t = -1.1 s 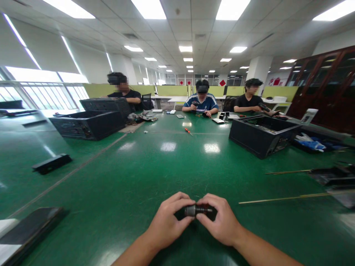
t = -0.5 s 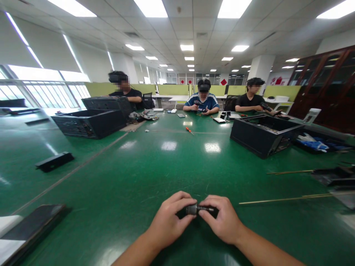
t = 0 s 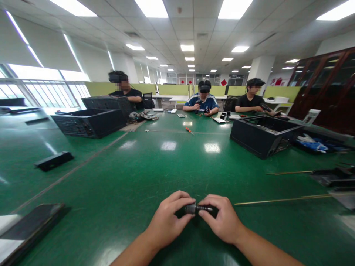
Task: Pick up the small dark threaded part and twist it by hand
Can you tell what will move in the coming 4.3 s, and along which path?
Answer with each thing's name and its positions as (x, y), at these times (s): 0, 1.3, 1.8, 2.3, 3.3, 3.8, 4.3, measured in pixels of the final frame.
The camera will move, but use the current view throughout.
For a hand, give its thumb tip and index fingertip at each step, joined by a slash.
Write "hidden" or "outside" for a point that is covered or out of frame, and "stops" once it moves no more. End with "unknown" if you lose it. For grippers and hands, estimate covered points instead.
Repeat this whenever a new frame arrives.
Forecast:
dark metal shaft with round base: (191, 209) (190, 204) (188, 203) (188, 202) (173, 181) (105, 207) (77, 232)
small dark coil spring: (201, 208) (204, 205) (207, 203) (209, 201) (209, 201) (207, 202) (195, 220)
left hand: (191, 213)/(196, 204) (189, 209)/(194, 200) (187, 206)/(192, 197) (187, 205)/(192, 197) (173, 185)/(170, 174) (111, 211)/(109, 203) (162, 229)/(163, 204)
right hand: (201, 213)/(198, 212) (205, 208)/(204, 209) (206, 207)/(205, 206) (207, 204)/(206, 205) (207, 205)/(206, 206) (205, 206)/(204, 206) (197, 226)/(192, 227)

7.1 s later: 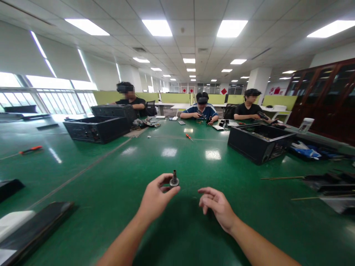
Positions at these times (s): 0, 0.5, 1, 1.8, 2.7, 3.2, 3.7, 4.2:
dark metal shaft with round base: (174, 180) (189, 198) (190, 202) (190, 202) (189, 201) (189, 199) (188, 198) (187, 197)
small dark coil spring: (175, 177) (194, 199) (199, 203) (200, 203) (199, 203) (201, 201) (203, 200) (205, 199)
left hand: (179, 188)/(175, 177) (188, 204)/(192, 195) (191, 208)/(195, 199) (190, 208)/(195, 200) (189, 205)/(195, 198) (189, 204)/(194, 197) (188, 202)/(192, 194) (188, 200)/(192, 193)
right hand: (202, 200)/(199, 194) (199, 210)/(196, 192) (198, 207)/(196, 205) (198, 206)/(197, 206) (200, 206)/(199, 205) (200, 204)/(199, 205) (202, 203)/(201, 203) (204, 202)/(203, 201)

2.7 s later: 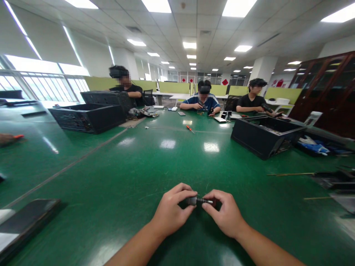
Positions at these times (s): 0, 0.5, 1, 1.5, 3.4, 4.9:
dark metal shaft with round base: (193, 200) (193, 199) (191, 198) (191, 196) (79, 220) (79, 220)
small dark coil spring: (203, 201) (206, 199) (207, 197) (210, 196) (206, 210) hidden
left hand: (193, 204)/(199, 196) (192, 202)/(198, 195) (191, 200)/(196, 193) (191, 198)/(196, 191) (135, 227)/(135, 205) unknown
right hand: (204, 204)/(203, 204) (205, 202)/(203, 204) (207, 201)/(205, 201) (209, 200)/(208, 199) (209, 212)/(203, 212) (204, 242)/(189, 231)

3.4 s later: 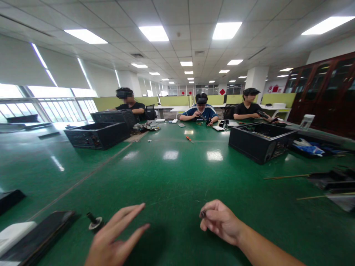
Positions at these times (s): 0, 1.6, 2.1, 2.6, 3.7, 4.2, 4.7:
dark metal shaft with round base: (95, 222) (95, 222) (95, 222) (98, 225) (188, 202) (191, 207) (191, 208)
small dark coil spring: (203, 214) hidden (96, 220) (94, 220) (193, 201) (198, 207) (198, 208)
right hand: (205, 215)/(201, 216) (201, 243)/(189, 235) (200, 244)/(188, 236) (200, 246)/(188, 236) (201, 216)/(198, 200) (201, 213)/(199, 213) (201, 214)/(200, 214)

